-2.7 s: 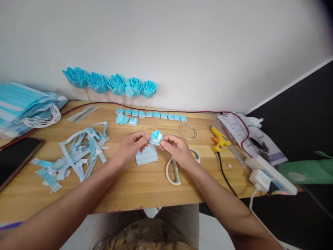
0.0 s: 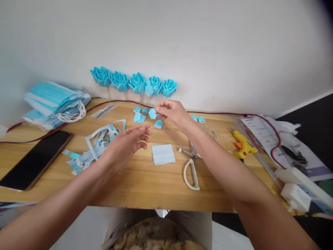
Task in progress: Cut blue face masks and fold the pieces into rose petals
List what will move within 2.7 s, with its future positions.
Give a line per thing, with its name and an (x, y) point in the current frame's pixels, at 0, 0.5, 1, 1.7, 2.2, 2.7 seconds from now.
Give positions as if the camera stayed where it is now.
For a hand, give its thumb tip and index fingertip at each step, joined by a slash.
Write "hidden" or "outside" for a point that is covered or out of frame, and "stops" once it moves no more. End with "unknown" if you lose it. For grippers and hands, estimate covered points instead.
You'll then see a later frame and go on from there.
folded blue mask petal: (153, 113) (155, 123) (149, 121) (149, 121) (149, 121) hidden
left hand: (148, 130)/(153, 129) (156, 127)/(152, 134) (137, 126)/(138, 121) (140, 117)/(142, 112) (134, 116)/(135, 111) (133, 114)/(134, 114)
right hand: (155, 110)/(154, 111) (160, 117)/(158, 115) (153, 117)/(150, 114) (158, 128)/(157, 120) (155, 124)/(154, 119) (143, 120)/(141, 121)

